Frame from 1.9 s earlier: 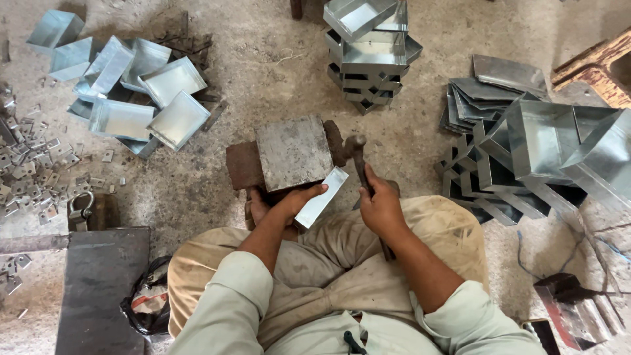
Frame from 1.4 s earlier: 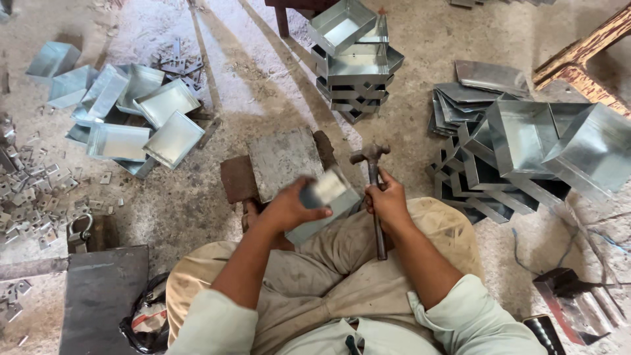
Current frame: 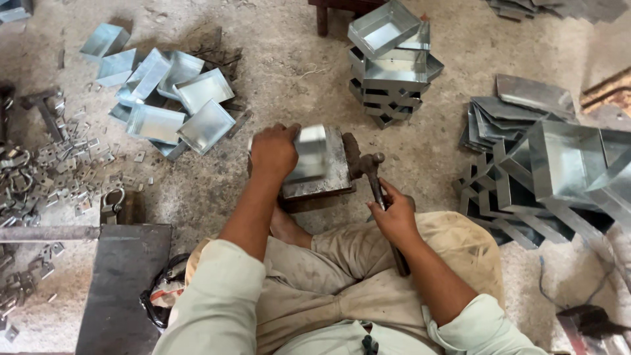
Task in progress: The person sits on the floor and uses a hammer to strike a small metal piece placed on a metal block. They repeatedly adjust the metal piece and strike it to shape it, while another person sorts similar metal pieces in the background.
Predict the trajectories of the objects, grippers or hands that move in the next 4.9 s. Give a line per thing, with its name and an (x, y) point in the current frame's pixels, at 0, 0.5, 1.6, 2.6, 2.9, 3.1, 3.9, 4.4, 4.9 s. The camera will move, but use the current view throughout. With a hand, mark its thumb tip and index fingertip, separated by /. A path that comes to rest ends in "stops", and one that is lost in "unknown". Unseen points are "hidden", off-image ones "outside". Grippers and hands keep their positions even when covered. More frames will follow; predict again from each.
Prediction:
ball-peen hammer: (377, 189) (404, 148) (358, 160) (356, 178) (359, 173) (360, 173) (362, 173) (373, 162) (355, 172)
small sheet-metal tray: (299, 155) (295, 165) (293, 165) (303, 173) (308, 172) (312, 159) (311, 163) (295, 185) (293, 195)
left hand: (290, 145)/(296, 131) (295, 161)/(303, 152) (295, 160)/(302, 154) (309, 169)/(295, 144) (312, 204)/(300, 149) (317, 193)/(288, 136) (313, 188)/(284, 138) (298, 167)/(300, 182) (301, 184)/(285, 166)
right hand: (370, 203)/(380, 178) (384, 172)/(404, 148) (358, 176)/(363, 149) (358, 190)/(358, 166) (360, 186)/(362, 162) (361, 188)/(365, 165) (370, 190)/(378, 165) (371, 177)/(381, 161) (354, 185)/(361, 166)

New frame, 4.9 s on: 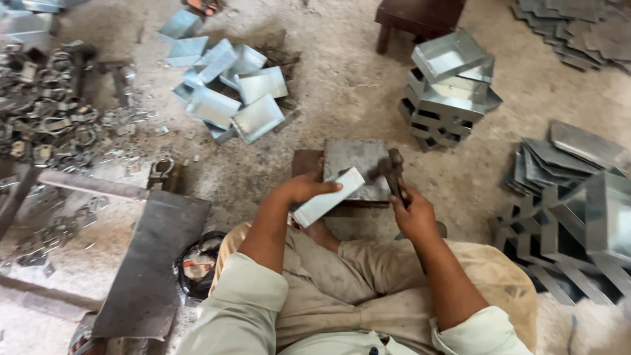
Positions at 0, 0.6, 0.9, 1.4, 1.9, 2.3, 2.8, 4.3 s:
ball-peen hammer: (395, 184) (392, 201) (389, 197) (396, 206) (396, 206) (396, 206) (387, 200) (469, 158)
small sheet-metal tray: (327, 198) (235, 69) (215, 91) (215, 91) (215, 91) (215, 91) (215, 91) hidden
small sheet-metal tray: outside outside outside outside outside (528, 163) (309, 168) (327, 169)
left hand: (339, 188)/(324, 170) (273, 92)/(248, 62) (328, 157)/(319, 143) (305, 164)/(293, 158) (324, 173)/(315, 166) (347, 175)/(348, 173) (297, 170)/(293, 165) (335, 165)/(339, 160)
right hand: (391, 197)/(400, 179) (384, 210)/(396, 187) (380, 209)/(393, 185) (524, 177)/(549, 161) outside (505, 215)/(508, 211) (373, 210)/(386, 191) (438, 175)/(454, 162)

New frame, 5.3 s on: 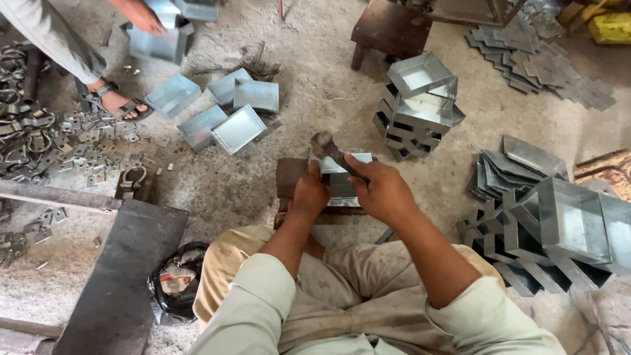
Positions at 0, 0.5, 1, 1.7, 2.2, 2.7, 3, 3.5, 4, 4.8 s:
ball-peen hammer: (342, 161) (362, 158) (399, 170) (377, 199) (379, 196) (381, 196) (381, 197) (384, 198) (483, 179) (392, 184)
small sheet-metal tray: (344, 175) (342, 172) (325, 172) (332, 190) (355, 180) (334, 174) (336, 173) (339, 168) (337, 162) (334, 157)
left hand: (324, 181)/(318, 165) (324, 178)/(317, 161) (327, 167)/(332, 165) (332, 194)/(320, 162) (340, 211)/(323, 151) (343, 206)/(310, 155) (344, 206)/(308, 155) (346, 201)/(309, 153) (347, 194)/(308, 152) (344, 189)/(304, 146)
right hand: (358, 172)/(355, 149) (364, 175)/(369, 152) (391, 187)/(400, 171) (375, 208)/(381, 191) (375, 207)/(383, 190) (377, 207)/(385, 193) (377, 208)/(386, 193) (382, 208)/(389, 190) (453, 192)/(476, 180) (387, 200)/(396, 182)

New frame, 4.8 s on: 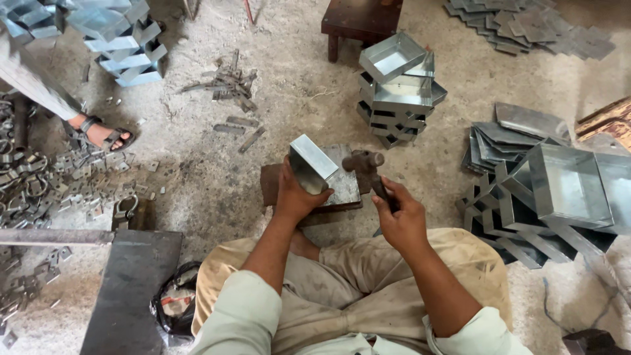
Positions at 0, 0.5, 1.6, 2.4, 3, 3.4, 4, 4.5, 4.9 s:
ball-peen hammer: (377, 182) (369, 194) (381, 197) (474, 168) (418, 162) (474, 154) (337, 151) (377, 164) (375, 175)
small sheet-metal tray: (312, 164) (316, 177) (299, 196) (304, 186) (305, 185) (332, 178) (340, 182) (320, 175) (310, 181)
left hand: (332, 192)/(285, 153) (323, 205)/(297, 160) (286, 202)/(264, 191) (307, 179)/(313, 173) (308, 179)/(313, 172) (312, 178)/(308, 171) (320, 184)/(310, 171) (309, 177)/(315, 166) (309, 175)/(314, 171)
right hand: (374, 199)/(381, 180) (370, 207)/(373, 188) (379, 208)/(383, 193) (441, 192)/(461, 175) (413, 182)/(424, 163) (465, 180)/(482, 162) (343, 171)/(345, 147) (378, 179)/(386, 155) (383, 186)/(390, 171)

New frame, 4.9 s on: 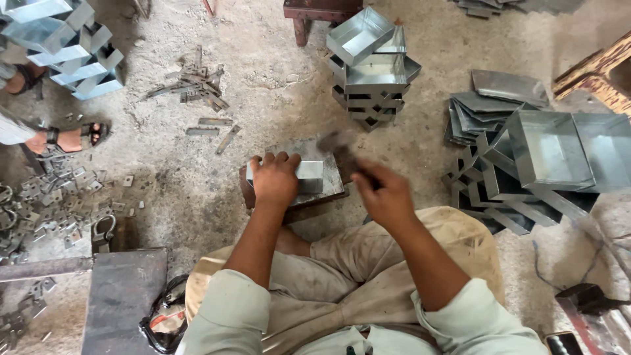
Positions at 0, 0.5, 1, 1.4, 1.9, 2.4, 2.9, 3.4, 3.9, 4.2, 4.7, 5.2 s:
ball-peen hammer: (352, 164) (351, 170) (350, 180) (351, 177) (379, 163) (368, 171) (327, 178) (342, 184) (340, 188) stops
small sheet-metal tray: (290, 176) (285, 178) (290, 177) (297, 175) (296, 163) (284, 177) (276, 204) (289, 208) (189, 101) (164, 116) stops
small sheet-metal tray: (550, 150) (550, 150) (550, 150) (550, 150) (550, 150) (550, 150) (550, 150) (550, 150) (550, 150) (550, 150) (543, 150) (461, 131)
left hand: (289, 170)/(294, 165) (283, 176)/(291, 165) (304, 180)/(279, 153) (310, 209)/(274, 151) (312, 196)/(268, 148) (292, 190)/(248, 149) (279, 188)/(280, 192) (297, 204)/(283, 193) (226, 127)/(191, 82) (258, 175)/(234, 160) (264, 181)/(251, 172) (278, 171)/(274, 168)
right hand: (361, 174)/(366, 158) (352, 181)/(357, 165) (349, 191)/(353, 173) (353, 190)/(356, 172) (376, 182)/(384, 161) (371, 188)/(377, 167) (337, 184)/(340, 165) (343, 196)/(347, 183) (338, 200)/(346, 180) (345, 190)/(356, 169) (517, 170)/(549, 161) (463, 163)/(467, 154)

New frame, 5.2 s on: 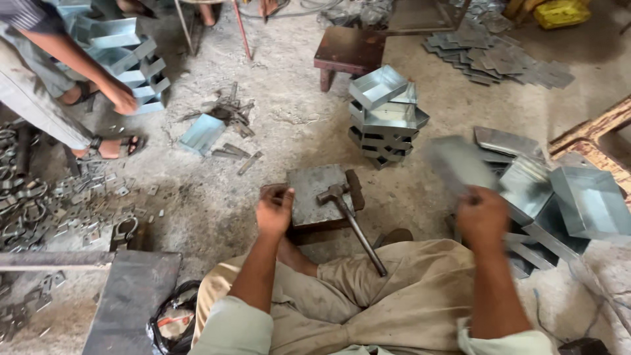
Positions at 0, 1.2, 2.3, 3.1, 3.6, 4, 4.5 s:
ball-peen hammer: (349, 216) (411, 161) (365, 180) (458, 140) (322, 164) (321, 187) (395, 171)
small sheet-metal tray: (461, 168) (297, 195) (299, 194) (321, 184) (318, 188) (322, 188) (301, 195)
left hand: (294, 192)/(289, 189) (302, 193)/(306, 186) (300, 192)/(304, 186) (310, 195)/(301, 183) (312, 197)/(304, 184) (313, 197)/(303, 182) (310, 191)/(316, 184)
right hand: (463, 199)/(468, 191) (397, 181)/(412, 157) (362, 198)/(368, 178) (423, 170)/(438, 154) (325, 186)/(324, 165) (331, 201)/(332, 183) (389, 190)/(398, 174)

